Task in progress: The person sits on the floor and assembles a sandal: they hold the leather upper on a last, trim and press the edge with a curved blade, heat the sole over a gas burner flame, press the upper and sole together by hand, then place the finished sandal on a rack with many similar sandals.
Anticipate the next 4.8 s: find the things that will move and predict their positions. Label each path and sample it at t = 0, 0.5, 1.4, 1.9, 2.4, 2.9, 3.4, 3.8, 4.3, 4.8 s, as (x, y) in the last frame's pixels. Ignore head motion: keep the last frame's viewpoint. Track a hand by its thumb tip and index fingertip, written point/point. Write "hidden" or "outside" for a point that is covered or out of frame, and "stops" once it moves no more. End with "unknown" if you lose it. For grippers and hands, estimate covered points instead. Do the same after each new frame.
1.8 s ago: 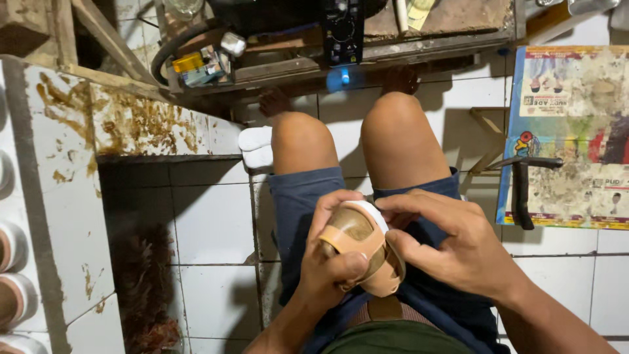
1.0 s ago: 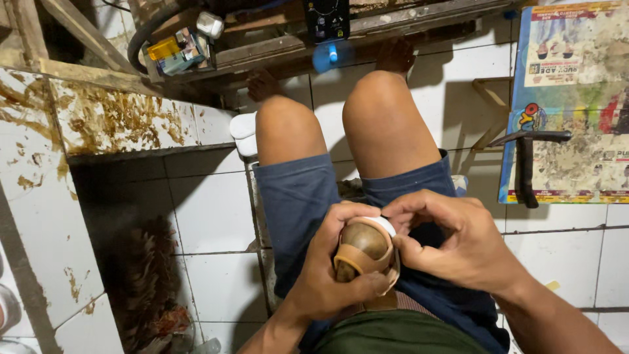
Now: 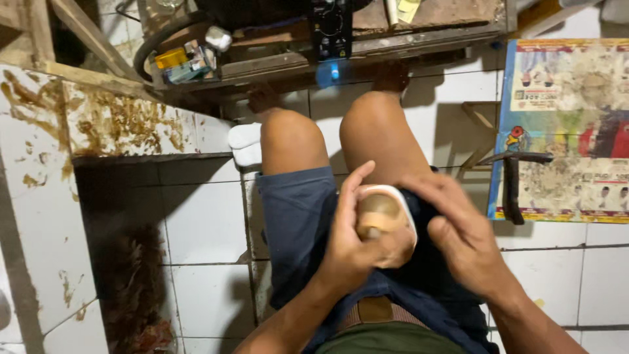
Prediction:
tan sandal with white sole: (383, 224) (354, 192) (350, 178) (355, 181) (358, 177) (380, 243) (372, 202) (351, 205) (350, 194) (351, 193)
dark cobbler's hammer with curved blade: (512, 170) (512, 172) (442, 166) (459, 205) (460, 218) (475, 199) (452, 152) (437, 146) (445, 198) (449, 208)
left hand: (382, 224)/(370, 174) (332, 168)/(346, 144) (338, 163)/(351, 141) (332, 158)/(344, 137) (315, 148)/(334, 134) (389, 253)/(386, 213) (386, 222)/(371, 192) (356, 185)/(362, 177) (348, 168)/(359, 172) (341, 163)/(357, 167)
right hand: (427, 222)/(430, 174) (496, 158)/(500, 145) (400, 185)/(383, 176) (418, 211)/(400, 201) (433, 216)/(409, 201) (451, 199)/(414, 200) (414, 181)/(389, 181) (400, 172)/(381, 166) (401, 208)/(386, 196) (416, 212)/(395, 205)

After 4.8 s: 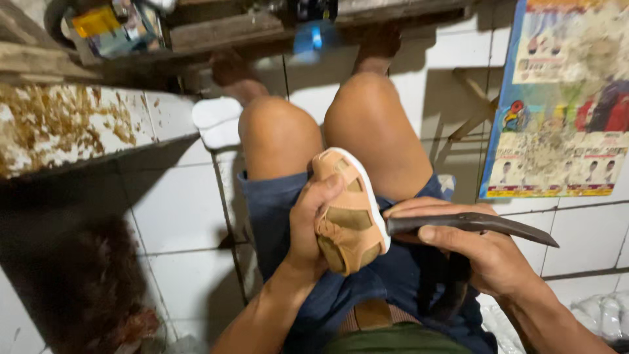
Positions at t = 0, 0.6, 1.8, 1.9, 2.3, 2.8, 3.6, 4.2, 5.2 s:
tan sandal with white sole: (349, 211) (344, 198) (338, 198) (338, 199) (344, 193) (362, 192) (343, 219) (321, 171) (335, 165)
dark cobbler's hammer with curved blade: (464, 226) (447, 227) (445, 167) (440, 164) (451, 150) (467, 130) (475, 118) (472, 245) (469, 182)
left hand: (335, 176)/(354, 176) (349, 179)/(345, 163) (346, 183)/(346, 166) (348, 187)/(346, 167) (363, 194)/(351, 170) (384, 211)/(365, 179) (371, 236)/(339, 180) (316, 154)/(304, 130) (364, 180)/(293, 131)
right hand: (426, 233)/(400, 221) (397, 228)/(383, 208) (402, 191)/(378, 175) (407, 188)/(380, 172) (413, 181)/(386, 167) (424, 179)/(395, 170) (435, 166)/(402, 168) (430, 229)/(404, 197) (426, 193)/(401, 181)

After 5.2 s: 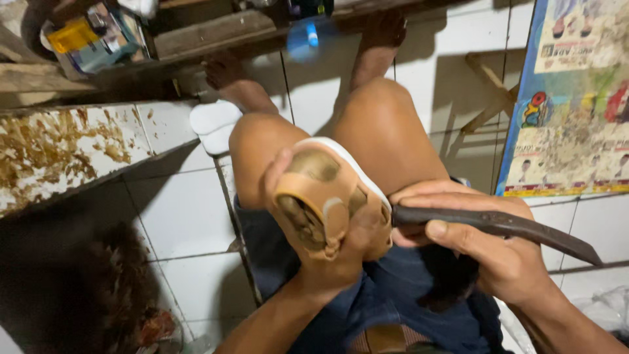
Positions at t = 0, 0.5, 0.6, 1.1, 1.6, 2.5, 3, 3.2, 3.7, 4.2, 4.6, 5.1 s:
tan sandal with white sole: (332, 199) (344, 211) (345, 240) (345, 225) (341, 224) (358, 245) (444, 272) (467, 275) (476, 343) outside (485, 281) (489, 249)
dark cobbler's hammer with curved blade: (486, 224) (506, 202) (507, 214) (494, 217) (500, 196) (525, 162) (528, 146) (536, 149) stops
left hand: (365, 214)/(283, 163) (392, 235)/(320, 141) (364, 232)/(325, 144) (352, 227)/(343, 166) (351, 223)/(347, 170) (381, 302)/(365, 183) outside/(443, 205) (527, 353)/(448, 200) outside/(512, 310) outside/(495, 314) (479, 277)/(486, 210) (489, 280)/(499, 210)
right hand: (436, 228)/(408, 210) (439, 239)/(411, 220) (453, 249)/(420, 230) (426, 236)/(401, 215) (418, 224)/(390, 209) (471, 170)/(447, 153) (524, 142)/(552, 114) (494, 275)/(528, 208) outside/(486, 242) outside/(461, 276) (488, 337)/outside (488, 256)/(504, 185)

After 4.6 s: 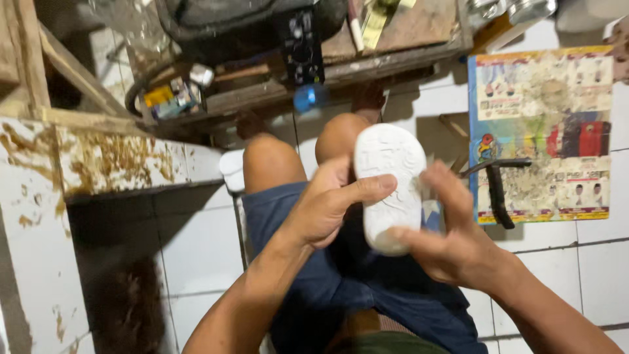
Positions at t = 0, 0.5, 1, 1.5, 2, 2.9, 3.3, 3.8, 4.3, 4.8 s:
tan sandal with white sole: (390, 189) (397, 177) (399, 196) (403, 214) (410, 240) (451, 247) (443, 246) (561, 150) (567, 157) (589, 125)
left hand: (382, 182)/(395, 159) (394, 191)/(397, 152) (398, 224)/(388, 170) (399, 229)/(380, 173) (431, 262)/(378, 210) (436, 276)/(431, 223) (431, 273)/(425, 213) (351, 221)/(345, 185) (324, 206)/(333, 188) (346, 198)/(349, 185)
right hand: (405, 238)/(411, 215) (399, 185)/(401, 141) (407, 207)/(397, 166) (402, 245)/(428, 206) (413, 259)/(444, 233) (463, 268)/(462, 254) (455, 265)/(452, 248) (553, 156)/(573, 161) (580, 164)/(611, 157) (603, 145)/(567, 127)

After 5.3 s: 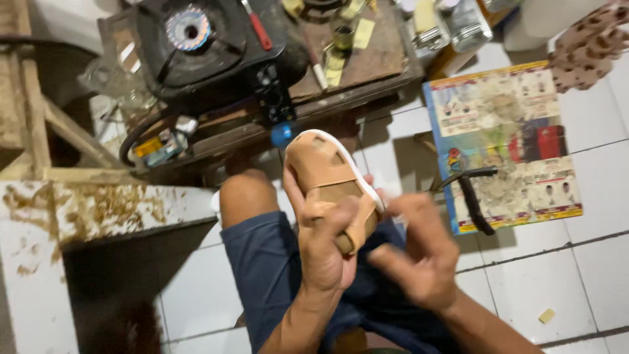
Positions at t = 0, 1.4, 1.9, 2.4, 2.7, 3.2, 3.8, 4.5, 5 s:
tan sandal with white sole: (332, 187) outside outside outside outside hidden hidden hidden hidden
tan sandal upper on a last: hidden hidden outside outside outside (248, 230) (311, 99) (319, 90) (286, 107)
left hand: (356, 209)/(299, 155) outside outside outside outside (170, 278)/(152, 247) (235, 217)/(224, 209) (242, 232)/(234, 227) (166, 176)/(158, 157)

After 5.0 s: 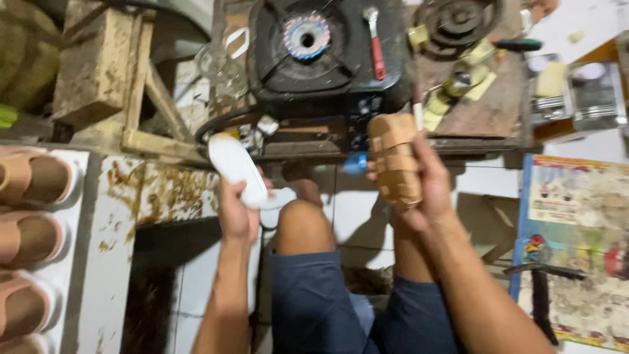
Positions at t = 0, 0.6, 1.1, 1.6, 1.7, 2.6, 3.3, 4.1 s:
tan sandal upper on a last: (395, 160) (391, 160) (389, 159) (388, 157) (392, 157) (273, 5) (263, 16) (270, 15)
white rubber sole: (237, 171) (284, 5) outside (248, 2) outside (357, 175) (359, 161) (345, 152)
left hand: (244, 182)/(240, 158) (291, 6)/outside (289, 12)/outside (263, 7)/outside (274, 15)/outside (351, 161)/(362, 144) (360, 143)/(374, 133) (338, 135)/(357, 123)
right hand: (422, 136)/(384, 136) (412, 134)/(381, 133) (410, 133)/(378, 133) (415, 133)/(377, 133) (416, 134)/(379, 133) outside (253, 18)/(269, 8) (266, 7)/outside

